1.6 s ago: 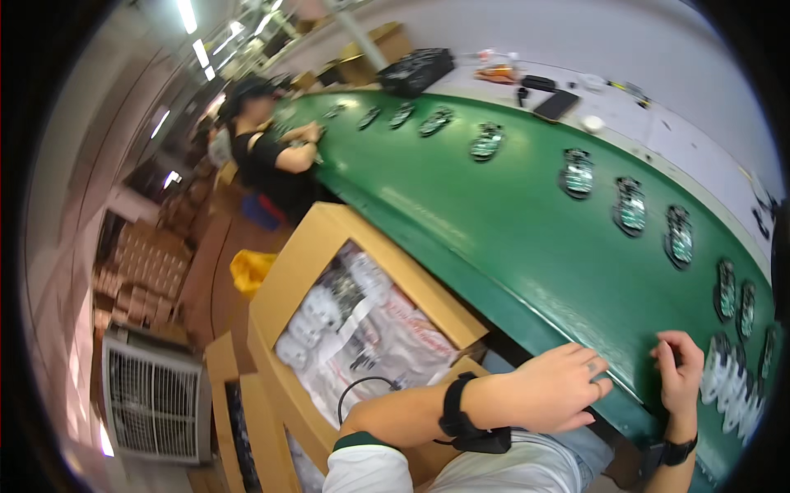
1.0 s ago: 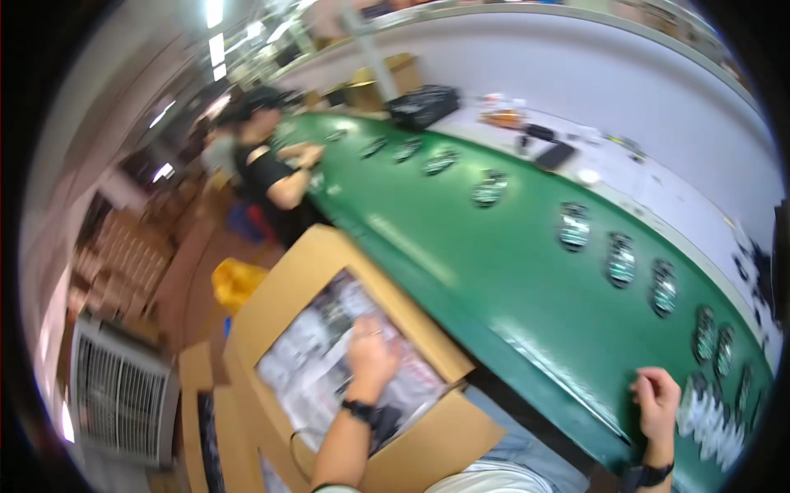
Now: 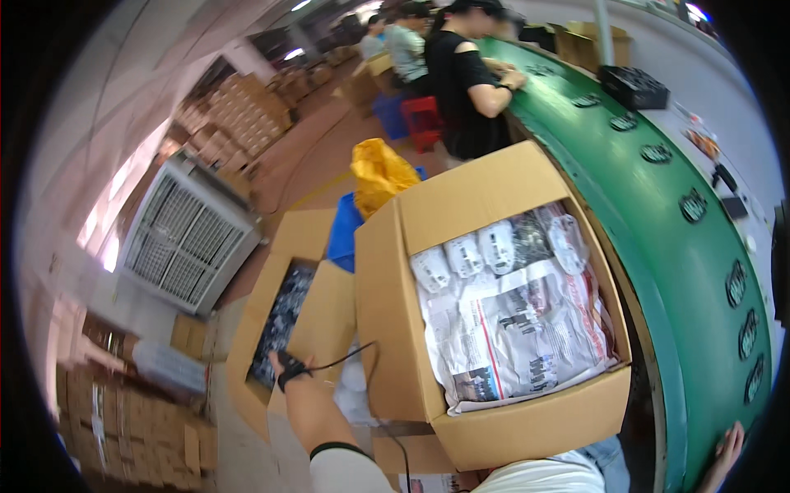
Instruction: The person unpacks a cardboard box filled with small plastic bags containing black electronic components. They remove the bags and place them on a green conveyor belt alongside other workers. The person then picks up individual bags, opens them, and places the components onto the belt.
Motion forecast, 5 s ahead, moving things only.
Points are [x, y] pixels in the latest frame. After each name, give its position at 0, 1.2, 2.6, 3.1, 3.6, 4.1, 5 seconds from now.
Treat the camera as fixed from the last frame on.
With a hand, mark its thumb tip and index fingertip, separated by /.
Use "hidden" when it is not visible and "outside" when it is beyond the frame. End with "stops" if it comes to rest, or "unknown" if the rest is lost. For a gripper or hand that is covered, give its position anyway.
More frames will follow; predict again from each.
cardboard box of bagged black parts: [286, 320] [274, 310] [399, 226] [372, 239] [430, 253] [425, 241] [401, 245]
large white plastic bag: [352, 388] [352, 388] [340, 381] [300, 367] [329, 368] [322, 377] [325, 379]
left hand: [285, 318]/[290, 328] [280, 342]/[277, 342] [355, 353]/[356, 339] [333, 375]/[327, 366] [354, 395]/[348, 390] [384, 415]/[382, 413] [397, 402]/[388, 392]
right hand: [734, 431]/[734, 423] [711, 448]/[713, 443] [458, 250]/[519, 245] [461, 227]/[494, 243] [491, 233]/[486, 243] [485, 245]/[529, 260] [492, 251]/[515, 254]

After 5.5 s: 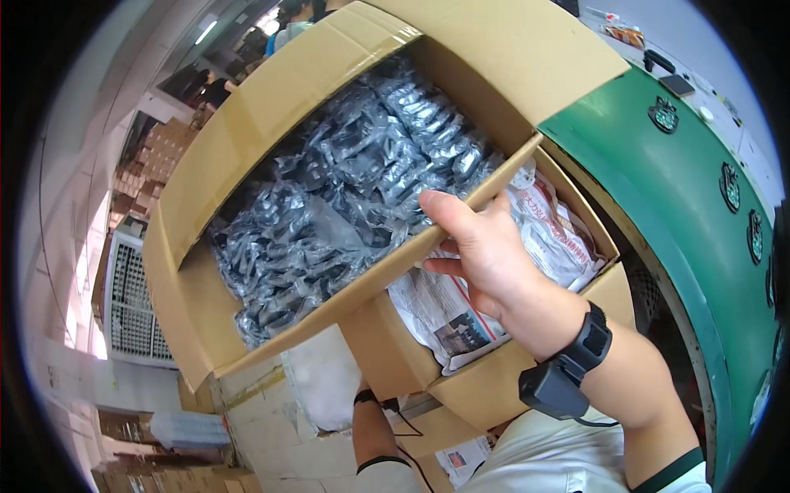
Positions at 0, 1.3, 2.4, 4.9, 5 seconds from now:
cardboard box of bagged black parts: [346, 191] outside hidden hidden hidden
left hand: [387, 376]/[385, 378] [220, 269]/[258, 210] [745, 161]/[742, 157] [684, 328]/[688, 323] [684, 327]/[689, 323]
right hand: [424, 192]/[468, 186] [525, 130]/[557, 121] unknown

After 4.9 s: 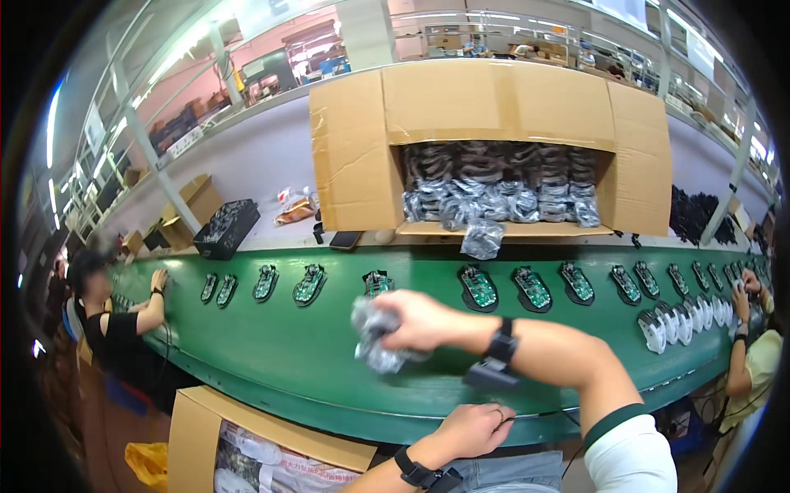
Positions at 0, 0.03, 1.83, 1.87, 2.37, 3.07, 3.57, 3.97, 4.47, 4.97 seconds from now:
handful of bagged black parts: [380, 335] [374, 347] [356, 375] [356, 375] [356, 375] [356, 375] [356, 375] [307, 369] [280, 359] [280, 359]
handful of bagged black parts: hidden hidden [384, 381] [384, 381] [384, 381] [384, 381] [384, 381] [342, 372] [317, 353] [317, 353]
handful of bagged black parts: hidden hidden [421, 275] [417, 287] [426, 344] [426, 344] [426, 344] [355, 349] [345, 330] [345, 330]
clear bag with black part: hidden hidden hidden hidden hidden [494, 183] [422, 315] [349, 322] [328, 307] [328, 307]
clear bag with black part: hidden hidden hidden hidden hidden hidden hidden hidden [564, 206] [477, 316]
left hand: [509, 425]/[511, 415] [508, 425]/[511, 415] [504, 423]/[504, 414] [504, 424]/[505, 415] [505, 423]/[502, 418] [504, 420]/[507, 412] [474, 399]/[462, 353] [359, 395]/[336, 339] [333, 375]/[299, 341] [390, 358]/[361, 313]
right hand: [387, 342]/[373, 313] [382, 353]/[367, 323] [427, 274]/[420, 251] [423, 291]/[415, 267] [473, 209]/[463, 188] [511, 201]/[508, 188] [455, 351]/[445, 302] [362, 387]/[347, 338] [537, 212]/[547, 179] [482, 325]/[480, 297]

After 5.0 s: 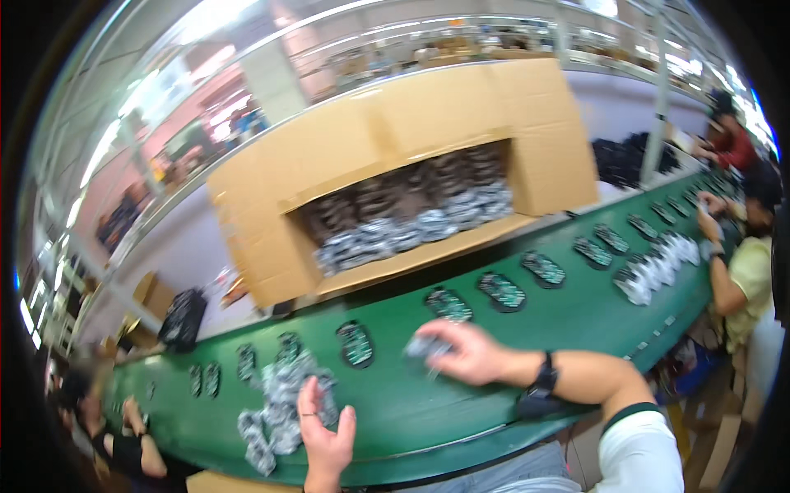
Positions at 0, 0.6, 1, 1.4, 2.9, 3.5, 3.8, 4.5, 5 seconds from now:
clear bag with black part: [427, 350] [433, 386] [408, 406] [408, 381] [407, 379] [432, 355] [459, 394] [451, 396] [464, 385]
clear bag with black part: hidden hidden hidden hidden hidden [320, 375] [317, 375] [405, 385] [423, 363]
left hand: [358, 414]/[316, 381] [410, 398]/[409, 400] [386, 399]/[385, 395] [365, 392]/[367, 387] [380, 397]/[375, 381] [347, 394]/[325, 372] [329, 388]/[322, 382] [370, 399]/[372, 394] [381, 401]/[373, 385]
right hand: [434, 357]/[423, 331] [438, 379]/[428, 360] [417, 412]/[407, 393] [413, 366]/[400, 358] [436, 371]/[430, 364] [461, 338]/[470, 343] [444, 371]/[432, 361] [435, 364]/[425, 356] [457, 336]/[447, 337]

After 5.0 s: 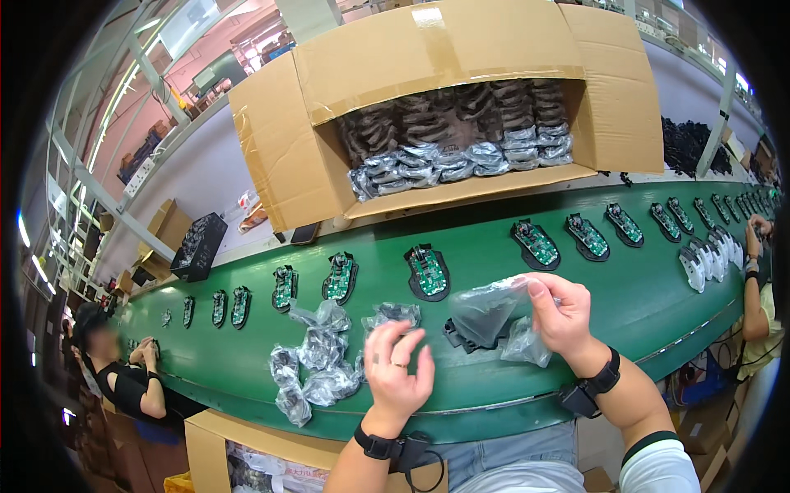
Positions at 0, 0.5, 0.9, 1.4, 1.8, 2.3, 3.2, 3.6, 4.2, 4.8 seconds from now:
clear bag with black part: [526, 344] [500, 360] [489, 392] [502, 395] [509, 386] [536, 388] [512, 372] [489, 389] [480, 377] [482, 381]
clear bag with black part: [393, 318] [404, 325] [467, 357] [429, 354] [441, 337] [468, 363] [436, 337] [459, 359] hidden hidden
clear bag with black part: hidden hidden [394, 330] [394, 330] [394, 330] [394, 330] [394, 330] [394, 330] [407, 340] [426, 338]
left hand: [422, 348]/[418, 328] [397, 333]/[398, 325] [435, 354]/[435, 359] [382, 346]/[390, 349] [388, 340]/[390, 326] [444, 383]/[462, 341] [402, 349]/[403, 335] [426, 374]/[433, 363] [414, 356]/[392, 337] [413, 360]/[410, 344]
right hand: [529, 284]/[515, 283] [496, 333]/[513, 324] [469, 369]/[458, 341] [471, 378]/[470, 355] [481, 341]/[473, 328] [486, 369]/[477, 377] [487, 327]/[483, 322] [483, 344]/[490, 340] [483, 344]/[496, 349] [466, 335]/[459, 329]

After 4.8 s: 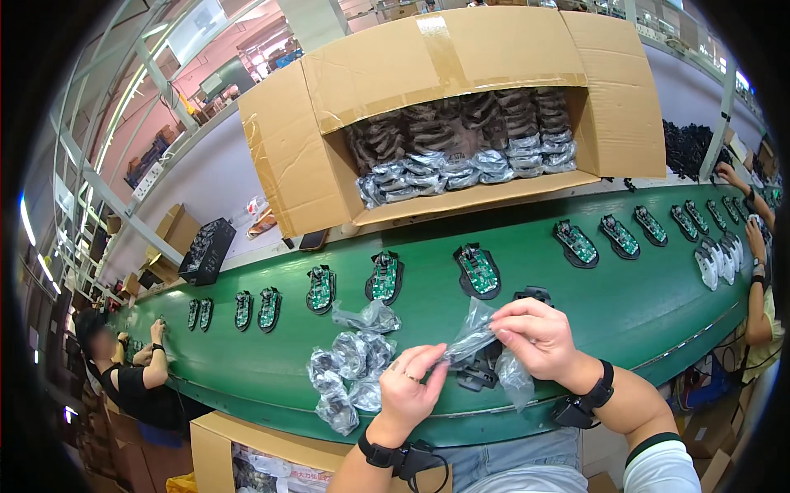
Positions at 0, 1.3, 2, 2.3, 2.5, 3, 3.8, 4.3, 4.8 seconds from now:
clear bag with black part: [369, 318] [369, 318] [369, 318] [369, 318] [359, 323] [348, 327] [381, 356] [405, 362] [390, 360]
clear bag with black part: [516, 380] [507, 381] [490, 384] [497, 381] [500, 386] [500, 392] [483, 393] [489, 392] [476, 389]
clear bag with black part: hidden [469, 349] [452, 341] [463, 336] [461, 341] [455, 338] hidden hidden hidden
left hand: [444, 364]/[443, 347] [410, 368]/[403, 369] [409, 365]/[393, 342] [392, 347]/[381, 331] [375, 341]/[371, 338] [385, 361]/[321, 333] [391, 360]/[357, 323] [407, 364]/[387, 324] [396, 377]/[395, 346]
right hand: [499, 336]/[493, 330] [509, 336]/[511, 331] [501, 343]/[504, 340] [505, 330]/[505, 326] [498, 335]/[496, 332] [485, 350]/[480, 347] [452, 358]/[454, 347] [463, 347]/[462, 341] [468, 343]/[469, 338]

